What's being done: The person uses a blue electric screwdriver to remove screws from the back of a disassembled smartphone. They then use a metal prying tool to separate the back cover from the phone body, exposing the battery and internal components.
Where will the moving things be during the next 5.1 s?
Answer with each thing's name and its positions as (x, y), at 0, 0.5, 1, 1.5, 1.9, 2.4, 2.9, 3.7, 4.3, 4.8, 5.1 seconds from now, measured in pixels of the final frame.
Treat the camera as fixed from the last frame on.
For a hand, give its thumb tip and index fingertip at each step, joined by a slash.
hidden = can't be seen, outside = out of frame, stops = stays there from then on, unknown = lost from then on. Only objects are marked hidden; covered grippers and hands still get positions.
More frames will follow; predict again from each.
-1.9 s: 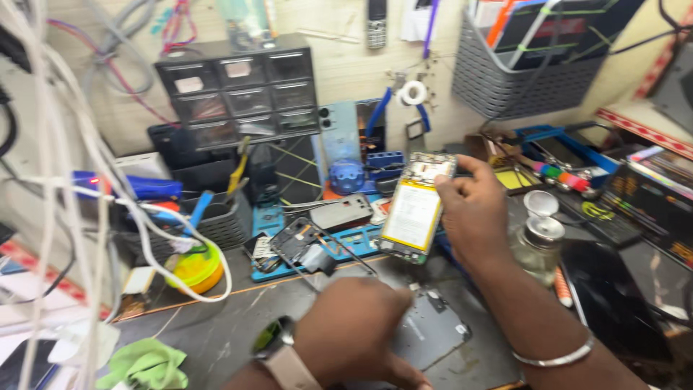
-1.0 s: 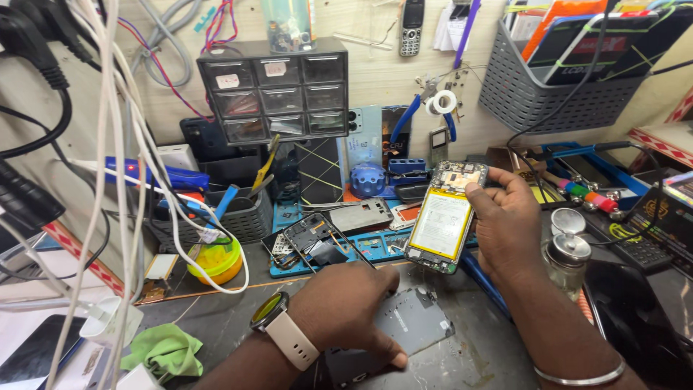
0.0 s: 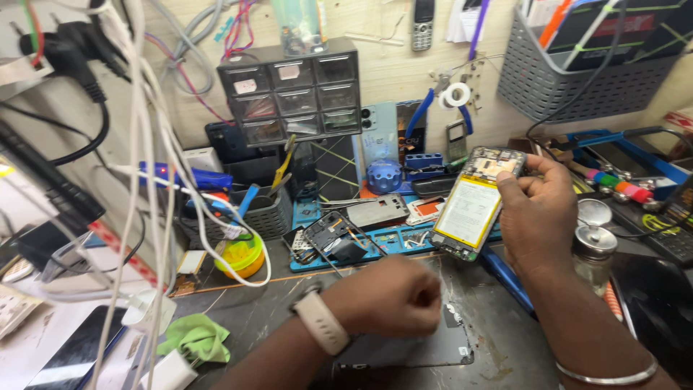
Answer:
opened smartphone body: (476, 204) (474, 209) (471, 222) (458, 230) (456, 231) (454, 231) (513, 221) (498, 226) (448, 221) (462, 220) (494, 206)
blue electric screwdriver: (186, 177) (186, 177) (186, 177) (212, 175) (234, 154) (236, 183) (324, 194) (376, 206) (392, 239) (370, 224) (343, 223)
green-backed phone screen panel: hidden hidden hidden hidden hidden hidden (504, 219) (490, 226) (436, 223) (421, 212) (395, 193)
grey phone back cover: (409, 344) (405, 337) (395, 318) stops
left hand: (433, 315)/(426, 308) (429, 355)/(418, 292) (257, 157)/(249, 156) (197, 156)/(191, 152) (202, 143)/(194, 136) (195, 168)/(191, 160) (324, 218)/(300, 186) (384, 202)/(391, 218) (442, 283)/(417, 234) (394, 251)/(381, 224) (380, 243)/(368, 203)
right hand: (499, 172)/(516, 157) (496, 178)/(510, 160) (486, 180)/(487, 169) (473, 185)/(465, 179) (469, 186)/(462, 180) (469, 187)/(457, 182) (508, 174)/(445, 190) (503, 158)/(466, 188) (448, 153)/(426, 179) (486, 149)/(436, 168) (554, 132)/(470, 146)

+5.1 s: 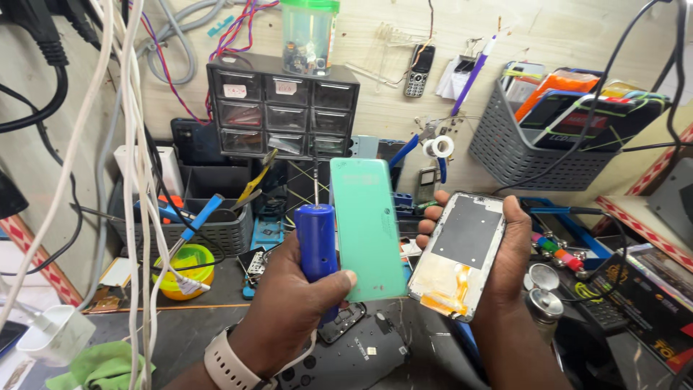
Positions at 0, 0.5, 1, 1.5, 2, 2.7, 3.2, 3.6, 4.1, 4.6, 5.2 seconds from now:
opened smartphone body: (458, 256) (457, 257) (361, 229) (329, 240) (311, 246) (320, 261) (322, 261) (322, 260) (322, 261) (318, 259) (287, 256)
blue electric screwdriver: (317, 255) (325, 253) (346, 266) (417, 255) (400, 298) (387, 315) (388, 314) (387, 314) (386, 313) (386, 314) (401, 303)
green-backed phone screen panel: (368, 229) (360, 248) (367, 249) (375, 249) stops
left hand: (349, 279)/(341, 235) (354, 273)/(337, 247) (374, 288)/(363, 276) (332, 252)/(315, 215) (308, 233)/(331, 223) (289, 213)/(335, 228) (292, 213)/(338, 228) (293, 212)/(339, 229) (293, 214)/(338, 229) (286, 208)/(338, 229) (274, 197)/(317, 228)
right hand: (519, 199)/(443, 196) (523, 201)/(441, 191) (430, 231)/(402, 219) (455, 222)/(415, 216) (392, 235)/(374, 259) (369, 265)/(353, 281) (370, 264)/(356, 282) (370, 266)/(353, 281) (368, 265)/(352, 281) (369, 264)/(356, 283) (369, 266)/(369, 288)

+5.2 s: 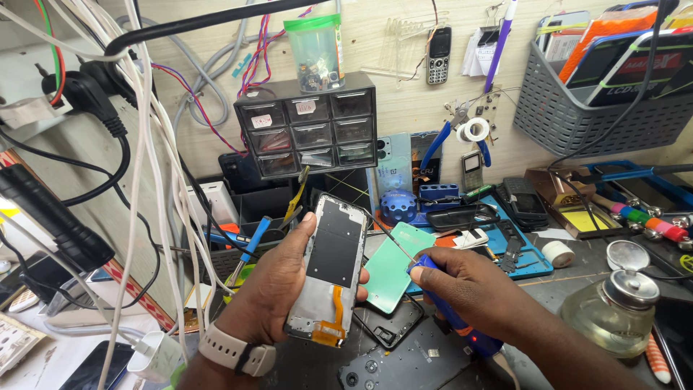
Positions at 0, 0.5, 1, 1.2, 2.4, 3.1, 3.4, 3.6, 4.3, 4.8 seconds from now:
opened smartphone body: (330, 269) (325, 275) (323, 278) (324, 279) (324, 275) (324, 273) (319, 270) (329, 267) (355, 284) (355, 285)
blue electric screwdriver: (453, 303) (453, 279) (450, 270) (450, 269) (449, 266) (448, 266) (471, 263) (479, 276) (437, 272) (437, 270)
left hand: (309, 214)/(355, 237) (309, 215)/(356, 238) (311, 218)/(357, 245) (313, 219)/(357, 246) (309, 215)/(359, 244) (308, 216)/(359, 244) (299, 211)/(352, 236) (305, 212)/(360, 233) (336, 231)/(385, 252) (337, 231)/(389, 255)
right hand: (412, 269)/(418, 291) (423, 274)/(421, 268) (423, 276)/(422, 256) (422, 276)/(421, 252) (423, 271)/(422, 253) (423, 271)/(422, 261) (436, 247)/(442, 250) (444, 238)/(446, 256) (416, 271)/(431, 279) (414, 267)/(431, 281)

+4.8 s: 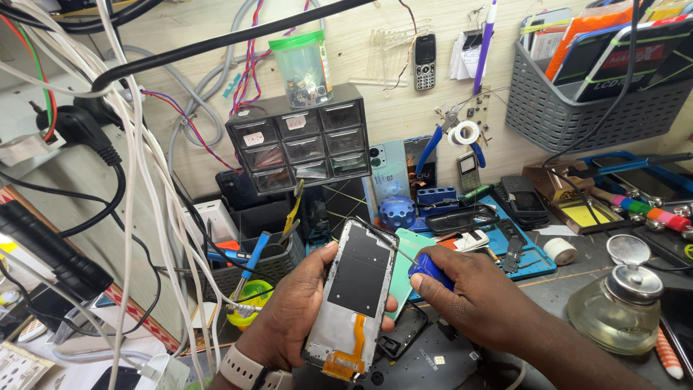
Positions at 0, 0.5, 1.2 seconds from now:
opened smartphone body: (352, 297) (348, 298) (340, 308)
blue electric screwdriver: (432, 276) (432, 278) (446, 275)
right hand: (408, 275)/(427, 288) (411, 282)/(430, 289) (422, 283)/(433, 277)

